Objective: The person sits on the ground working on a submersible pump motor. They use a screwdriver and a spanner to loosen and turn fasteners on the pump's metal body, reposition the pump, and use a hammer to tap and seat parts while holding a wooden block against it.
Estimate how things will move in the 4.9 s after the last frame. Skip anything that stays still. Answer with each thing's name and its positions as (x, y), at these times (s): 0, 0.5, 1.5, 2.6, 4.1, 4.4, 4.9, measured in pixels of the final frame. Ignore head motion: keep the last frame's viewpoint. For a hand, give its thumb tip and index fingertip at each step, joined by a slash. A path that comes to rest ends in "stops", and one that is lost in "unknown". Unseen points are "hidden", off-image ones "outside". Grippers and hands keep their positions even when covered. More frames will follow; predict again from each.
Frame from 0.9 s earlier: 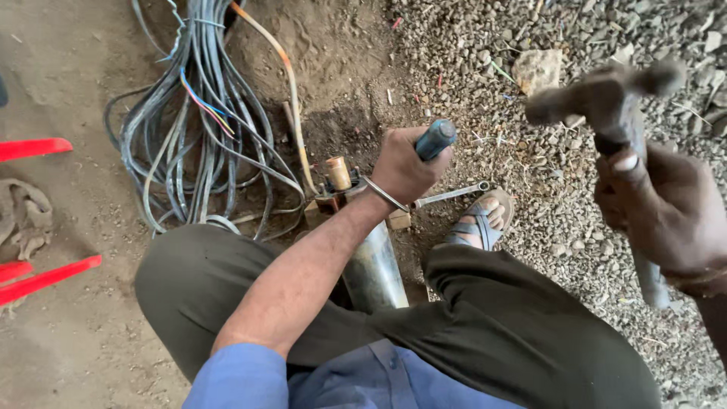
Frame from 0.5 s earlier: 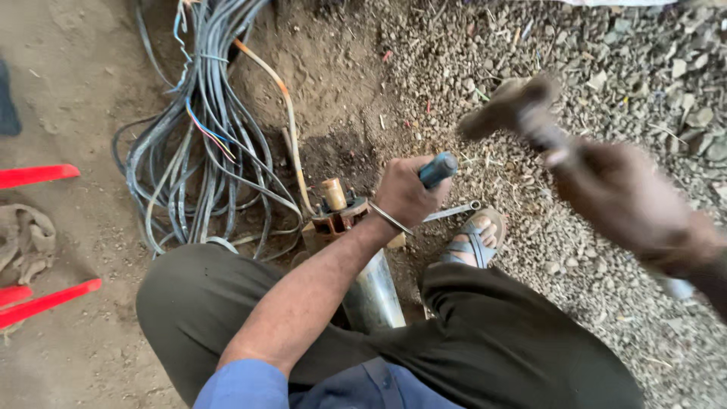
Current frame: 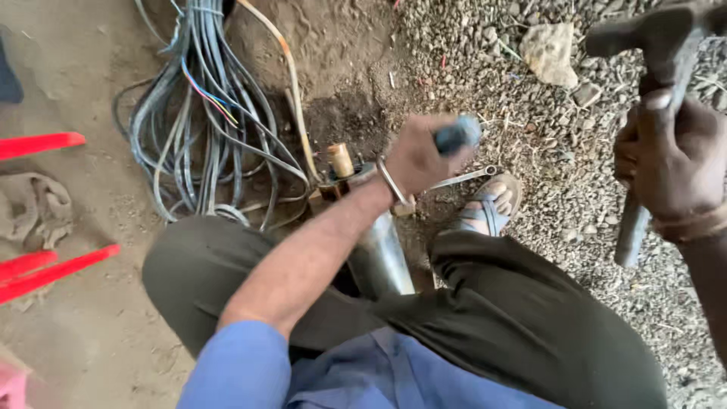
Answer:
metal hammer: (661, 91) (527, 103) (507, 104) stops
blue-handled screwdriver: (454, 136) (415, 58) stops
steel spanner: (461, 178) (461, 178) (387, 189) (391, 190) hidden (414, 165) (414, 188)
left hand: (470, 144)/(465, 135) (391, 103)/(415, 41) (332, 139)/(353, 85) (351, 130)/(355, 88) (364, 135)/(355, 95) (356, 129)/(351, 97) (356, 140)/(352, 95)
right hand: (603, 128)/(607, 148) (503, 110)/(497, 107) (435, 206)/(404, 187) (424, 205)/(399, 181) (407, 156)/(398, 149) (418, 174)/(424, 155) (419, 190)/(449, 194)

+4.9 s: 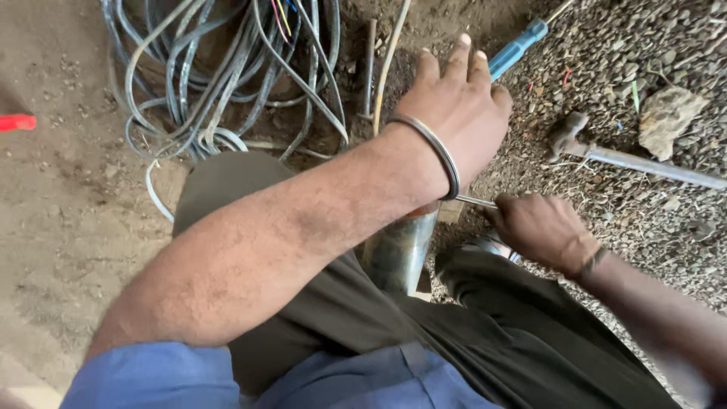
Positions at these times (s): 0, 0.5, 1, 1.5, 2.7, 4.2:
steel spanner: (482, 203) (465, 182) (503, 167) (461, 206) (448, 188) (460, 186)
left hand: (470, 139)/(490, 80) (472, 137)/(495, 73) (466, 123)/(479, 107) (477, 112)/(492, 79) (466, 131)/(503, 72) (471, 125)/(494, 78)
right hand: (481, 205)/(505, 218) (461, 163)/(473, 167) (534, 179)/(520, 168) (503, 231)/(474, 208) (460, 180)/(460, 170) (479, 199)/(489, 166)

